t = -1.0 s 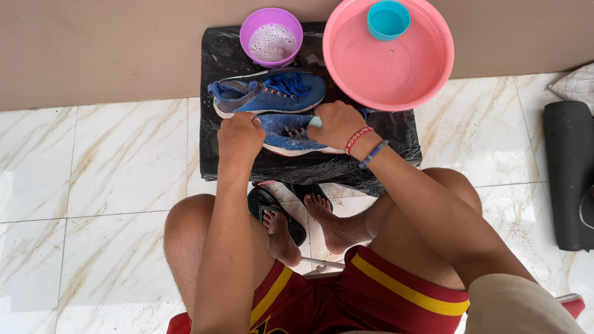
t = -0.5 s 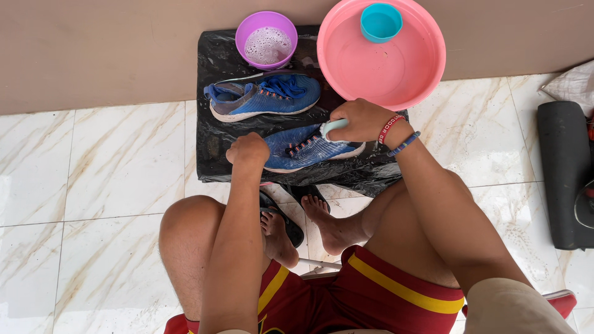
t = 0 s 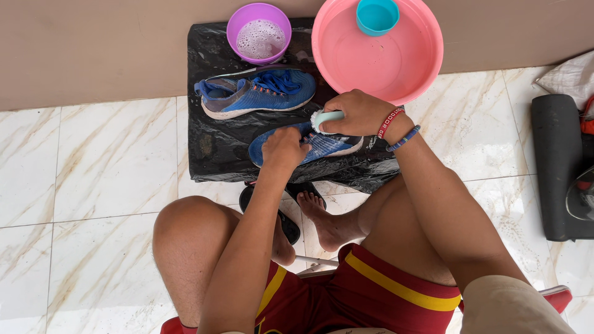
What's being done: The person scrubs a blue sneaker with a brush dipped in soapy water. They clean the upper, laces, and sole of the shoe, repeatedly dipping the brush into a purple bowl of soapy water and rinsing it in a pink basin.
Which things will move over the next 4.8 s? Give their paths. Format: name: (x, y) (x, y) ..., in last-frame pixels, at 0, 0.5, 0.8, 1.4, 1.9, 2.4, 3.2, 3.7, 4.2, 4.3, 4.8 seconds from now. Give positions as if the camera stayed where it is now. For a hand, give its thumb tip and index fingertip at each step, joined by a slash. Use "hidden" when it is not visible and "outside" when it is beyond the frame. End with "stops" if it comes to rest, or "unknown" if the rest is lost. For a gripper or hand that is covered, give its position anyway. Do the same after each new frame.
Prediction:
mint green scrub brush: (326, 121) (326, 121) (312, 143) (315, 151) (320, 141) (319, 137) (309, 137) (292, 159) (295, 161) (285, 173) (287, 167)
left hand: (306, 146)/(298, 141) (294, 138)/(295, 138) (294, 135)/(294, 135) (306, 137)/(303, 136) (293, 128)/(296, 132) (295, 127)/(296, 133) (301, 127)/(301, 135) (298, 131)/(299, 135) stops
right hand: (322, 127)/(332, 126) (323, 128)/(328, 126) (308, 154)/(307, 146) (309, 162)/(315, 151) (315, 147)/(320, 142) (312, 145)/(321, 140) (303, 143)/(309, 138) (284, 169)/(287, 161) (288, 170)/(289, 163) (280, 183)/(284, 179) (283, 176)/(282, 171)

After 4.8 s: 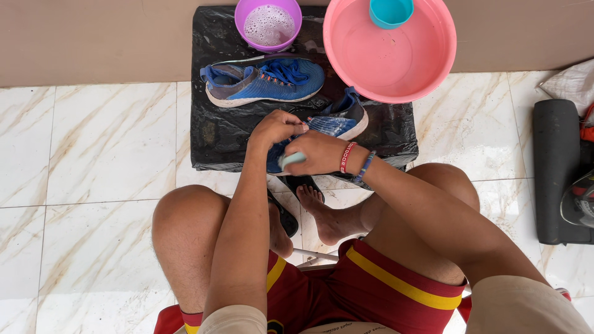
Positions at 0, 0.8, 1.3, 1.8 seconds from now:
mint green scrub brush: (293, 160) (289, 160) (299, 75) (271, 25)
left hand: (307, 128)/(305, 128) (305, 128)/(304, 128) (311, 123)/(306, 124) (314, 113)/(315, 114)
right hand: (288, 169)/(288, 164) (284, 171)/(285, 163) (295, 70)/(302, 71) (257, 22)/(270, 14)

